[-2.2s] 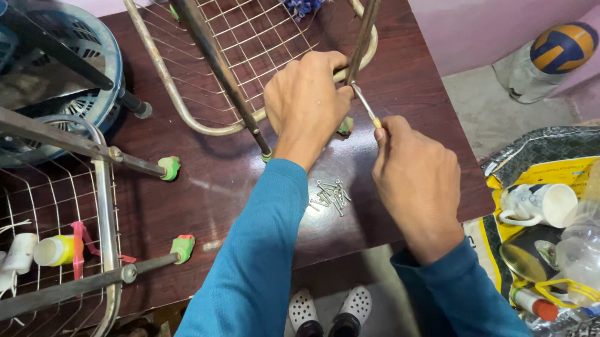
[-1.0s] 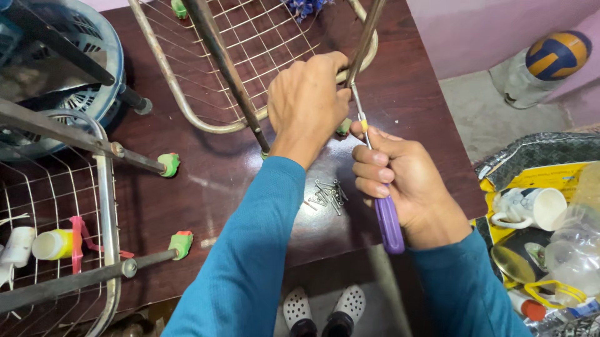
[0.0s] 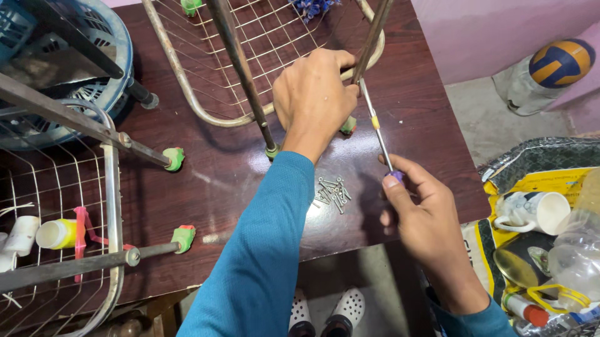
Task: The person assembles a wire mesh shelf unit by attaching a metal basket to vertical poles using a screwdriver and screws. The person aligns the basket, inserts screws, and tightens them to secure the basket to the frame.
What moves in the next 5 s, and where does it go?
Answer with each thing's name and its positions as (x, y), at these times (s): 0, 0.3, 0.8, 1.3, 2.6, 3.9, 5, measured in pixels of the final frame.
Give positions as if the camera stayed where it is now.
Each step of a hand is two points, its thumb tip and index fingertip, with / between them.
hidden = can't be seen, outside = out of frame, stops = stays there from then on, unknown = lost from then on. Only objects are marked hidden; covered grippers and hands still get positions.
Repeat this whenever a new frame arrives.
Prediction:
purple-handled screwdriver: (387, 161) (389, 163) (393, 158) (396, 160) (395, 158) (376, 172) (399, 164)
left hand: (354, 88)/(355, 60) (351, 85)/(357, 61) (355, 85)/(355, 64) (356, 87)/(349, 75) (358, 90)/(350, 75) (336, 217)/(319, 183) outside
right hand: (387, 183)/(380, 163) (389, 181)/(386, 158) (395, 172)/(388, 147) (414, 164)/(383, 153) (408, 156)/(381, 158) (377, 202)/(395, 166) outside

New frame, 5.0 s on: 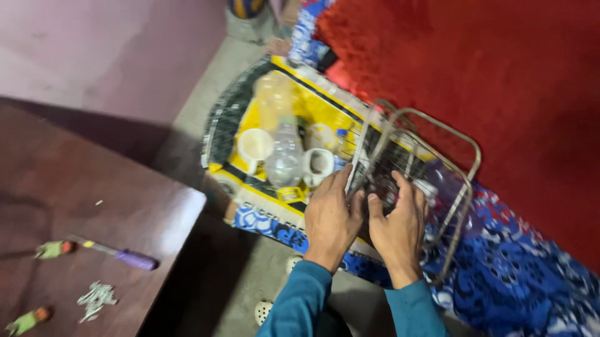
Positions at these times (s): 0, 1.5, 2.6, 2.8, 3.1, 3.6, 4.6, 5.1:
metal pole rack frame with bottom basket and green feet: (33, 271) (33, 271) outside outside outside outside outside outside
loose wire mesh basket: (405, 183) outside outside outside (36, 40) (143, 100) outside outside
left hand: (359, 195)/(348, 165) outside outside outside outside outside unknown
right hand: (372, 197)/(397, 172) (128, 250)/(211, 82) outside outside outside outside outside outside

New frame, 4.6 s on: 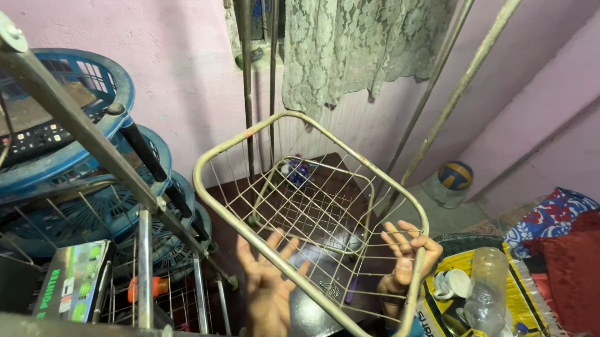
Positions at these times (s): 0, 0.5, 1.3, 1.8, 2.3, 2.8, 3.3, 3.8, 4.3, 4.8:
metal pole rack frame with bottom basket and green feet: (314, 204) (314, 204) (318, 200) (325, 204) (331, 203) (332, 206) (332, 206) (332, 206) (332, 206) (313, 216)
loose wire mesh basket: (311, 223) (310, 217) (294, 186) (315, 174) (318, 179) (318, 177) (318, 179) (315, 190) (316, 190) (309, 186)
left hand: (272, 276)/(243, 227) (290, 252)/(256, 230) (278, 215)/(244, 208) (275, 187)/(251, 178) (270, 187)/(264, 177) (264, 180)/(263, 177) (259, 188)/(265, 186) (284, 213)/(264, 198) (298, 229)/(273, 209) (302, 225)/(282, 209)
right hand: (403, 254)/(419, 236) (431, 195)/(424, 183) (433, 150)/(408, 178) (435, 161)/(408, 191) (428, 175)/(398, 202) (479, 166)/(462, 160) (394, 172)/(385, 158) (380, 194)/(376, 174) (407, 197)/(423, 178) (391, 199)/(370, 224)

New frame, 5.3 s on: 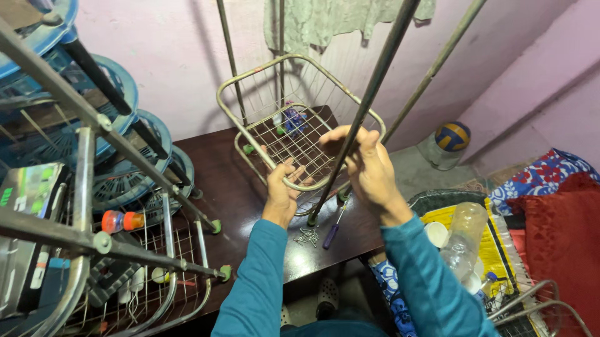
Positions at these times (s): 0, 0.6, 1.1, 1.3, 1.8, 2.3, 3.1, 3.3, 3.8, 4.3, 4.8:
metal pole rack frame with bottom basket and green feet: (292, 150) (306, 145) stops
loose wire mesh basket: (300, 126) (308, 142) (305, 135) (310, 132) (314, 131) (307, 133) (303, 135) (303, 134) (302, 137) (299, 134) (297, 138)
left hand: (288, 170)/(262, 151) (293, 163)/(297, 169) (294, 167)/(295, 169) (300, 165)/(302, 168) (303, 166)/(279, 158) (297, 173)/(273, 162) (296, 163)/(277, 159) (294, 162)/(281, 161) (295, 171)/(295, 171) (292, 173)/(271, 164) (294, 172)/(271, 160)
right hand: (377, 138)/(343, 146) (344, 187)/(338, 180) (328, 236)/(330, 235) (322, 245)/(326, 244) (320, 242)/(325, 245) (354, 196)/(355, 192) (349, 183)/(352, 179) (347, 185)/(349, 181) (347, 183)/(352, 174) (348, 184)/(350, 173) (344, 185)/(338, 172)

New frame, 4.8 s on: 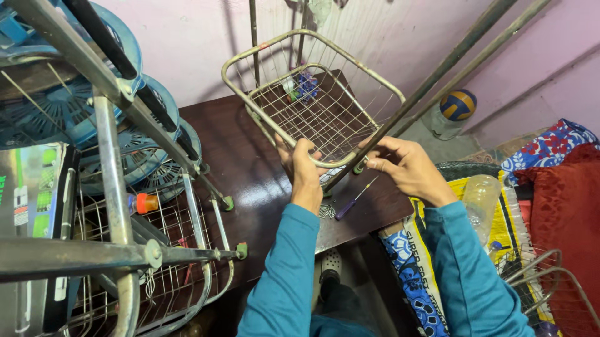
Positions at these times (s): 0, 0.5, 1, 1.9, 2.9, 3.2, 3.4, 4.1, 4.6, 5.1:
loose wire mesh basket: (313, 103) (315, 98) (320, 94) (325, 93) (331, 88) (334, 89) (335, 89) (335, 92) (332, 89) (335, 87)
left hand: (310, 144)/(280, 128) (306, 140)/(285, 126) (308, 136)/(286, 126) (310, 130)/(298, 120) (310, 127)/(304, 119) (314, 131)/(304, 116) (314, 130)/(306, 117) (311, 128)/(305, 121) (314, 134)/(305, 126) (317, 134)/(301, 117)
right hand: (369, 161)/(362, 145) (368, 163)/(361, 145) (370, 157)/(361, 144) (371, 158)/(362, 145) (369, 156)/(360, 142) (368, 155)/(364, 135) (373, 153)/(379, 137) (364, 154)/(366, 148) (367, 148)/(360, 158) (372, 148)/(370, 130)

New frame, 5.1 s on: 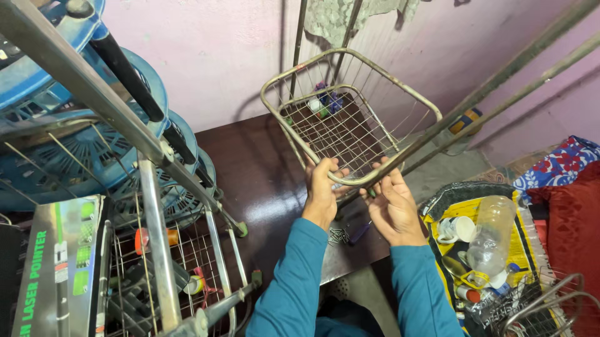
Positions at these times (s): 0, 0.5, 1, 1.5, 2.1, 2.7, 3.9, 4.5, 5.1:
loose wire mesh basket: (348, 119) (345, 118) (345, 115) (344, 118) (345, 115) (356, 99) (349, 119) (352, 119) (361, 122)
small metal screw: (380, 176) (380, 177) (381, 177) (381, 178) hidden hidden (395, 192) (392, 192) hidden
left hand: (333, 163)/(316, 146) (337, 163)/(313, 140) (333, 161)/(314, 142) (332, 164)/(307, 141) (331, 163)/(313, 144) (342, 165)/(308, 124) (342, 171)/(307, 145) (340, 172)/(309, 146) (355, 180)/(322, 152)
right hand: (386, 176)/(383, 159) (385, 179)/(382, 165) (381, 181)/(386, 176) (379, 181)/(385, 179) (396, 171)/(387, 166) (388, 166)/(387, 158) (400, 196)/(396, 193) (393, 194)/(394, 192) (395, 192)/(391, 182)

